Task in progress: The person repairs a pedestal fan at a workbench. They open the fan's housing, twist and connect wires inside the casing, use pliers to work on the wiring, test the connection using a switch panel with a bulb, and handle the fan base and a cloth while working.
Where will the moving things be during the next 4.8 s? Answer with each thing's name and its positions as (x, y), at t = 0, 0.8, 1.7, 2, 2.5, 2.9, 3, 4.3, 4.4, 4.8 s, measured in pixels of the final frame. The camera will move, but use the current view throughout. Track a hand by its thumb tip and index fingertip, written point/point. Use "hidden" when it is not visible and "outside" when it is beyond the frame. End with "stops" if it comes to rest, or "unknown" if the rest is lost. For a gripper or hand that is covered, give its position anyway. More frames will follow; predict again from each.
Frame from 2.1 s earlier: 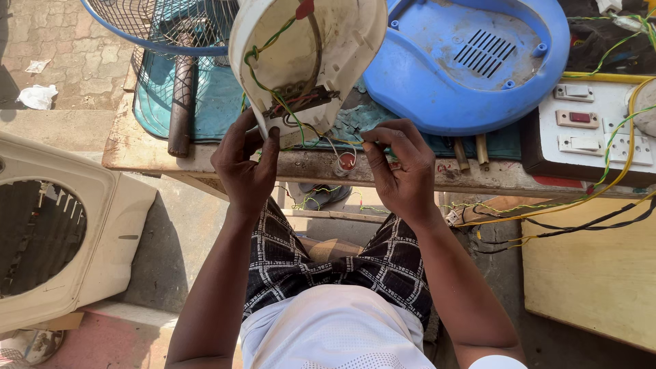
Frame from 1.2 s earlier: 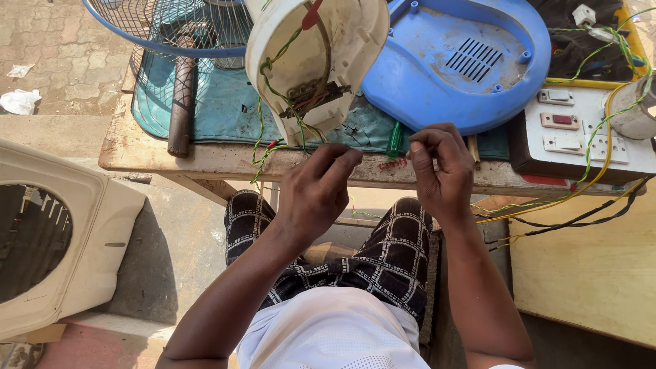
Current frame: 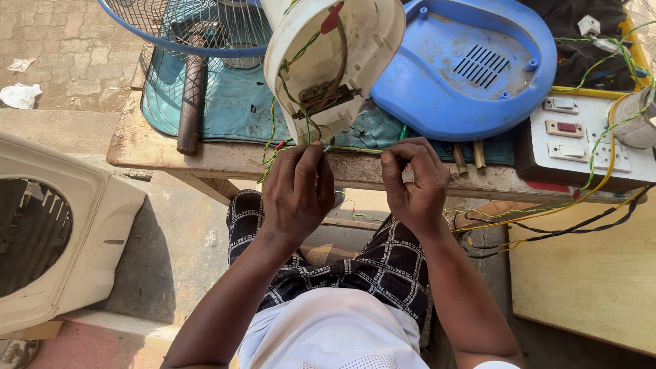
thin yellow fan wire: (354, 150) (315, 147) (299, 148) (303, 140) (301, 138) (301, 137) (302, 137) hidden hidden hidden
left hand: (325, 158)/(319, 145) (294, 139)/(296, 132) (279, 159)/(282, 142) (326, 175)/(320, 157) (321, 173)/(314, 154) (321, 173)/(314, 151) (320, 172)/(314, 152) (325, 112)/(346, 60) (324, 115)/(345, 63) (325, 112)/(343, 65)
right hand: (385, 153)/(389, 156) (354, 161)/(348, 156) (336, 176)/(336, 157) (359, 105)/(357, 93) (345, 93)/(339, 91) (344, 85)/(342, 83) (368, 73)/(359, 74) (406, 215)/(405, 220) (403, 218)/(403, 223) (397, 224)/(398, 228)

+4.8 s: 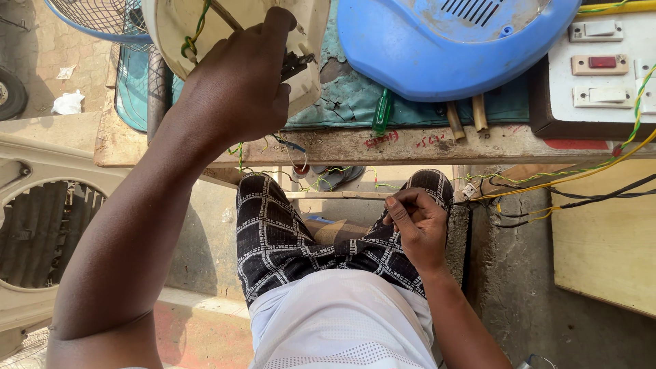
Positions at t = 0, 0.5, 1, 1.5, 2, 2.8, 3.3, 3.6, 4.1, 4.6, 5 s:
oil bottle with red nozzle: hidden hidden outside outside outside outside outside outside (394, 41) (369, 45) (357, 39)
left hand: (279, 88)/(285, 27) (211, 134)/(152, 108) (229, 180)/(199, 167) (246, 177)/(217, 156) (240, 194)/(216, 180) (230, 221)/(210, 215) (214, 219)/(191, 213) (242, 199)/(217, 189) (224, 143)/(197, 121) (230, 146)/(211, 130) (233, 147)/(213, 131)
right hand: (389, 202)/(392, 207) (394, 191)/(393, 195) (381, 142)/(391, 147) (377, 141)/(392, 139) (485, 55)/(498, 54) outside outside outside (395, 69)/(456, 12) (353, 74)/(404, 11) (344, 70)/outside

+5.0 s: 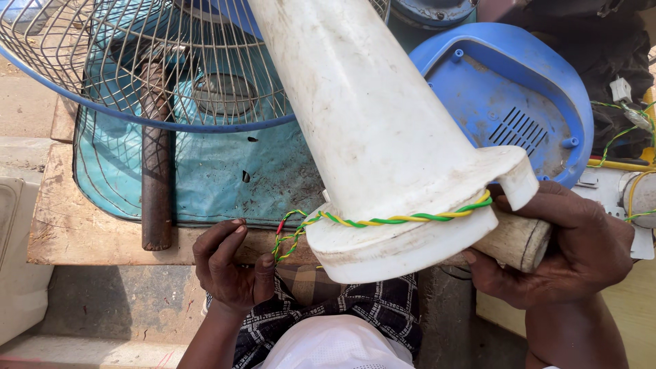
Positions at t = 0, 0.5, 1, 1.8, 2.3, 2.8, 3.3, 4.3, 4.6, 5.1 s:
oil bottle with red nozzle: (512, 242) (515, 233) (511, 240) (506, 248) (510, 247) (490, 256) (492, 253) (494, 246) (488, 250) (496, 245)
right hand: (470, 246)/(525, 191) (472, 242)/(526, 189) (460, 248)/(523, 183) (460, 260)/(520, 196) (467, 265)/(530, 193) (447, 244)/(511, 162) (455, 245)/(507, 174) (468, 264)/(520, 164) (459, 259)/(519, 164) (461, 248)/(505, 182)

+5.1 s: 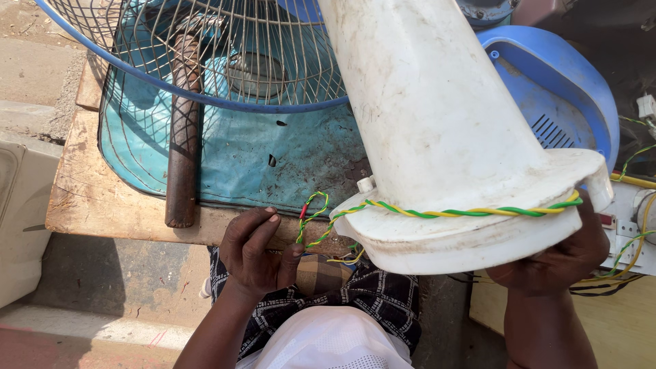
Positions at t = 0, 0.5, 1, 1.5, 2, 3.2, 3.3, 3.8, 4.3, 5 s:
oil bottle with red nozzle: (541, 244) (547, 236) (521, 236) (574, 237) (629, 260) (582, 48) (587, 48) (615, 61) stops
thin yellow fan wire: (346, 259) (346, 259) (346, 259) (346, 259) (346, 259) (346, 259) (346, 259) (346, 259) (346, 259) (428, 294)
left hand: (297, 239)/(273, 220) (299, 234)/(275, 215) (300, 233)/(275, 215) (299, 233)/(274, 217) (292, 231)/(270, 211) (278, 218)/(260, 201) (282, 216)/(266, 198) (287, 213)/(276, 200) (307, 260)/(295, 251) (437, 310)/(439, 307)
right hand: (494, 249)/(540, 187) (531, 249)/(561, 208) (485, 241)/(537, 187) (565, 252)/(596, 212) (604, 273)/outside (572, 52)/(590, 42) (582, 44)/(604, 37) outside (474, 336)/(473, 326) (457, 323)/(449, 310)

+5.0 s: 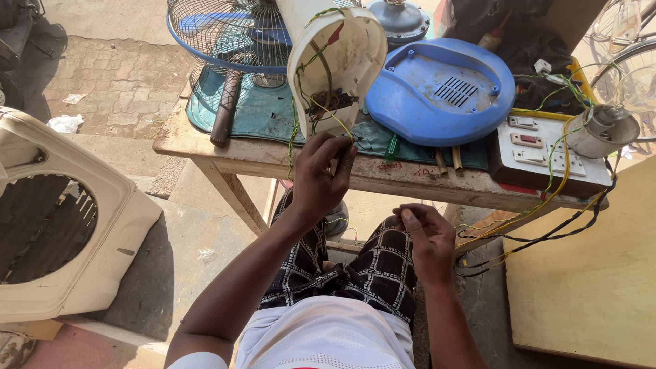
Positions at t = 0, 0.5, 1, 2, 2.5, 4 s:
blue plastic fan base: (441, 91) (441, 91) (441, 91) (441, 91) (438, 79) (438, 52)
thin yellow fan wire: (333, 117) (335, 104) (328, 98) (311, 85) (311, 81) (323, 86)
left hand: (354, 150)/(352, 143) (356, 145)/(358, 129) (350, 109)/(346, 108) (340, 126)/(349, 118) (343, 124)/(346, 117) (420, 80)/(420, 68)
right hand: (407, 214)/(402, 209) (371, 125)/(370, 123) (362, 115)/(360, 109) (483, 157)/(486, 159) (486, 113)/(489, 105) (458, 113)/(462, 94)

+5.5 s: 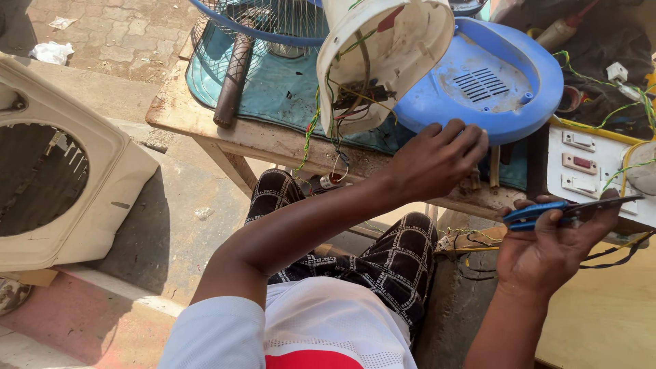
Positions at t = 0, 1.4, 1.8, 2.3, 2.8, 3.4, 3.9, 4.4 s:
blue-handled wire pliers: (559, 212) (432, 207) (448, 194) (452, 157) (471, 161) stops
thin yellow fan wire: (366, 98) (366, 105) (368, 110) (367, 116) (365, 120) (363, 122) (356, 122) (353, 119)
left hand: (459, 165)/(478, 134) (383, 154)/(387, 143) (381, 154)/(383, 149) (378, 157)/(381, 152) (376, 159)/(376, 154) (373, 163)/(374, 157) (367, 166)/(370, 159) (367, 168)/(370, 162)
right hand: (549, 214)/(609, 201) (419, 214)/(413, 206) (439, 206)/(451, 207) (441, 163)/(467, 148) (507, 174)/(515, 172) (610, 126)/(602, 113) (597, 118)/(592, 108) (578, 129)/(582, 113)

